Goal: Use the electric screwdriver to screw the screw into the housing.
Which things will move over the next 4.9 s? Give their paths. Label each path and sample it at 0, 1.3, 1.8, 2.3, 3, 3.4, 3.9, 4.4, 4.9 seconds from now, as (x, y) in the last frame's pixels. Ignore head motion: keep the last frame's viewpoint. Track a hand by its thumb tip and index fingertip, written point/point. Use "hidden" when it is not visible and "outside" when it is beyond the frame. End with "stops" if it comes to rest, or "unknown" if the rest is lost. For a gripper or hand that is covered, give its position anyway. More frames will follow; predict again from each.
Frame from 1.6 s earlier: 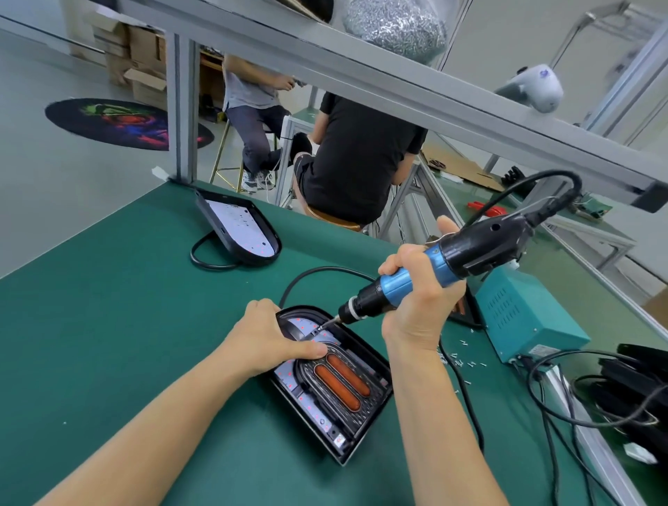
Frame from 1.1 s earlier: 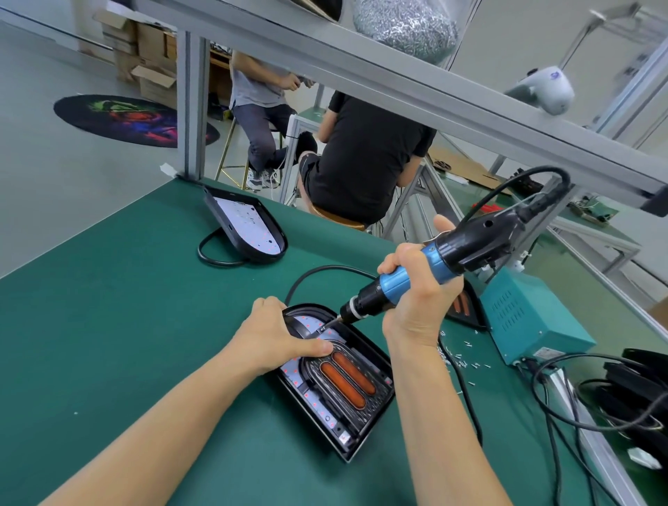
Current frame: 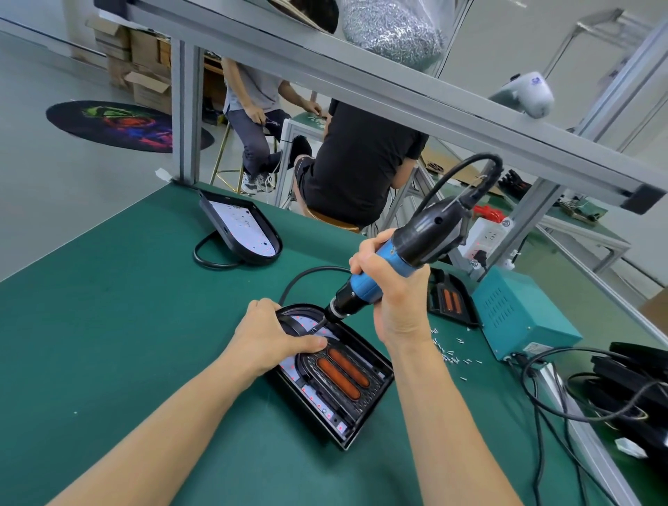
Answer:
blue and black electric screwdriver: (397, 258) (651, 387) (626, 382) (646, 378) (577, 328) (553, 315) (505, 312) (547, 334) (627, 386)
small silver screw: hidden hidden hidden (434, 313) (365, 331) (384, 345) (383, 358) hidden hidden
left hand: (328, 345)/(289, 324) (401, 336)/(407, 329) unknown
right hand: (354, 257)/(371, 250) (619, 347)/(657, 350) (573, 344)/(583, 346) (606, 334)/(653, 338) (546, 285)/(575, 277) (510, 280)/(542, 272) (464, 287)/(490, 285) (503, 297)/(536, 295) (589, 346)/(622, 349)

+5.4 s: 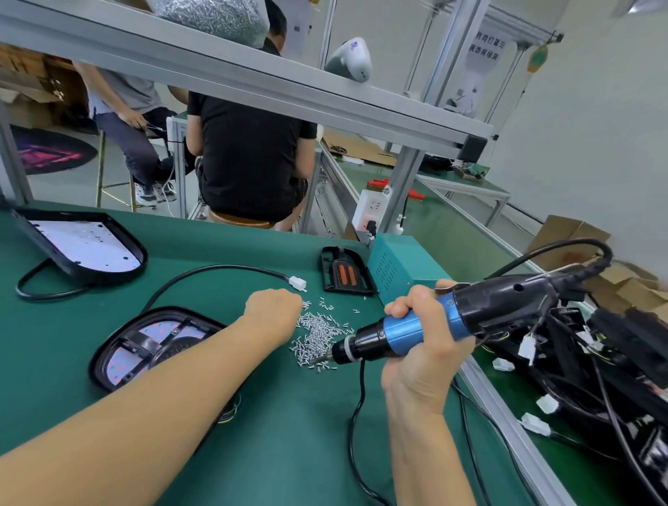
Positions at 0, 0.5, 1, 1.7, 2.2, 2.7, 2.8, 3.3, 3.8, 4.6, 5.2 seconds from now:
blue and black electric screwdriver: (444, 318) (439, 313) (376, 315) (360, 331) (307, 348) (198, 380) (184, 383) (155, 397) (439, 385) (466, 382) (393, 330)
small silver screw: hidden (275, 317) (211, 355) (211, 369) (173, 395) hidden hidden hidden hidden hidden hidden
left hand: (270, 312)/(280, 313) (274, 329)/(272, 318) (206, 365)/(220, 361) (205, 379)/(220, 374) (157, 383)/(164, 389) (174, 388)/(177, 394) (175, 385)/(178, 392) (175, 384)/(179, 390) (284, 301)/(289, 306) (277, 309)/(280, 318) (232, 359)/(233, 370)
right hand: (409, 292)/(436, 286) (423, 278)/(449, 272) (393, 270)/(414, 262) (381, 275)/(400, 265) (341, 289)/(360, 271) (236, 325)/(267, 302) (231, 326)/(255, 305) (226, 329)/(239, 315) (426, 348)/(452, 339) (444, 350)/(470, 342) (397, 292)/(419, 283)

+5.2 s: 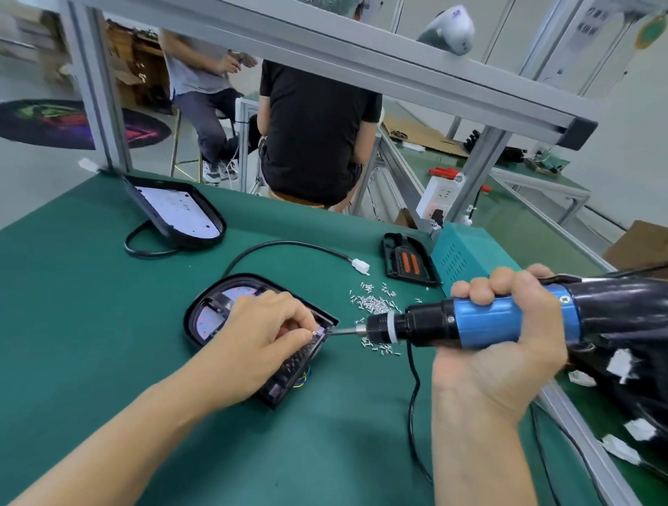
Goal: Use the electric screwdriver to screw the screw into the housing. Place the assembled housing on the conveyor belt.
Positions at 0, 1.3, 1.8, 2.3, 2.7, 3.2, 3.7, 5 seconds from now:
blue and black electric screwdriver: (522, 318) (270, 257) (406, 275) (524, 291) (503, 356) (465, 345) (471, 355) (471, 355)
black lamp housing with LED board and cable: (261, 336) (255, 341) (260, 339) (267, 338) (264, 335) (259, 339) (262, 337) (275, 330)
small silver screw: (319, 333) (174, 341) hidden hidden hidden hidden hidden hidden
left hand: (312, 329)/(315, 339) (191, 325)/(198, 330) (196, 319)/(202, 324) (209, 312)/(212, 322) (262, 317)/(272, 309) (373, 336)/(372, 340) (352, 317)/(351, 305) (188, 286)/(191, 269)
right hand: (504, 281)/(530, 274) (255, 241)/(259, 238) unknown

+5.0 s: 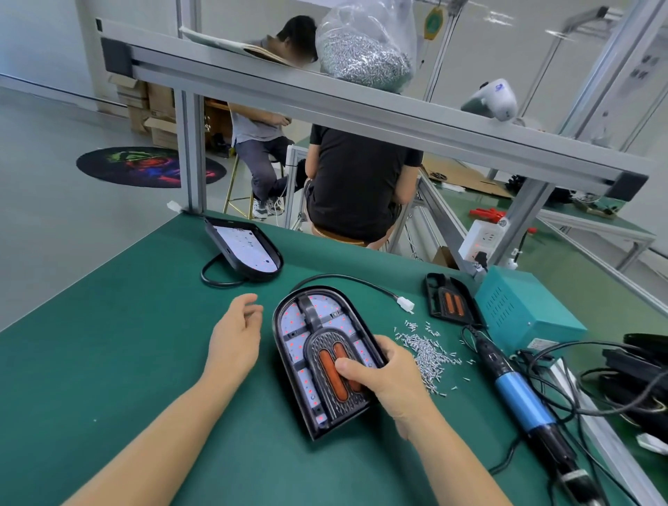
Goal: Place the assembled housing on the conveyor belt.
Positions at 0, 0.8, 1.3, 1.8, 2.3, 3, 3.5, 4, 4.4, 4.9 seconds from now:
black lamp housing with LED board and cable: (328, 360) (339, 360) (335, 313) (337, 292) (429, 256) outside outside outside outside outside
left hand: (255, 314)/(257, 299) (289, 308)/(291, 303) (265, 249)/(275, 242) (272, 233)/(281, 235) (397, 279)/(393, 233) (646, 349)/(639, 330) outside outside outside outside
right hand: (331, 370)/(349, 344) (340, 380)/(359, 351) (359, 316)/(365, 309) (368, 285)/(367, 280) (447, 261)/(460, 252) outside outside outside outside outside

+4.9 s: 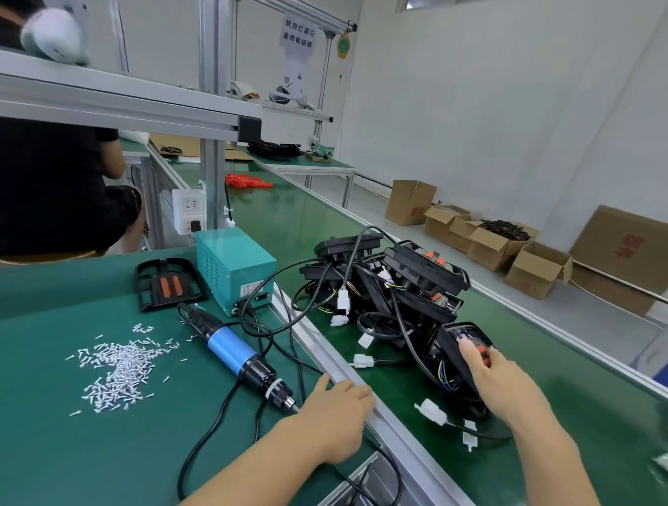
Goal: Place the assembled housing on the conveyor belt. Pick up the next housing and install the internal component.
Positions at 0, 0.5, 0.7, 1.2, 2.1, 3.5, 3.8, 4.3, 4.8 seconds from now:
left hand: (352, 412)/(374, 389) (341, 398)/(369, 357) (324, 382)/(350, 326) (140, 426)/(167, 341) outside outside outside outside outside
right hand: (465, 337)/(480, 353) (431, 330)/(450, 318) (376, 347)/(391, 311) (172, 392)/(197, 347) outside outside (19, 378)/(13, 393) outside outside

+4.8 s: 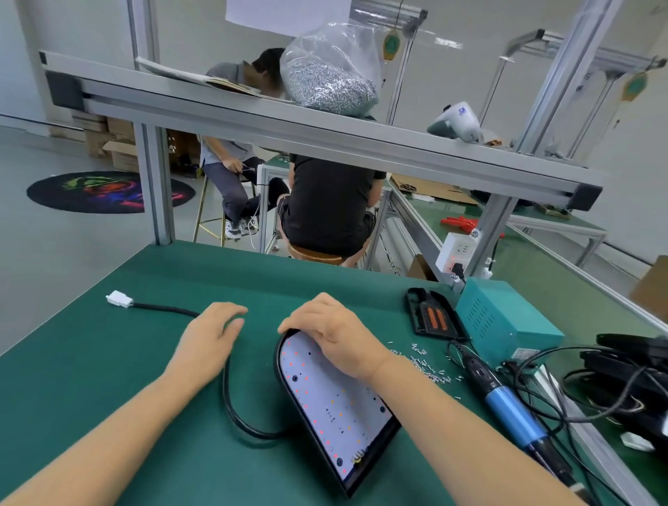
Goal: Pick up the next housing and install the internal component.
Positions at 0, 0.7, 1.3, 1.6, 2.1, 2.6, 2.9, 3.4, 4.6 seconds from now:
black lamp housing with LED board and cable: (336, 405) (304, 381) (307, 379) (309, 378) (304, 380) (308, 379) (308, 378) (305, 397) (306, 388)
black insert with two orange strips: (435, 315) (435, 315) (431, 309) (430, 308) (320, 325) (315, 376) (312, 375) (309, 398) (303, 382)
left hand: (239, 319)/(246, 309) (266, 357)/(274, 339) (267, 355)/(274, 343) (268, 354)/(276, 344) (256, 326)/(280, 340) (254, 325)/(284, 344) (269, 337)/(283, 346) (272, 345)/(271, 363) (376, 389)/(388, 390)
right hand: (308, 319)/(284, 324) (402, 316)/(414, 303) (420, 318)/(437, 311) (425, 320)/(445, 314) (327, 358)/(345, 312) (316, 411)/(331, 352) (312, 410)/(328, 353) (305, 422)/(326, 383) (496, 419)/(508, 391)

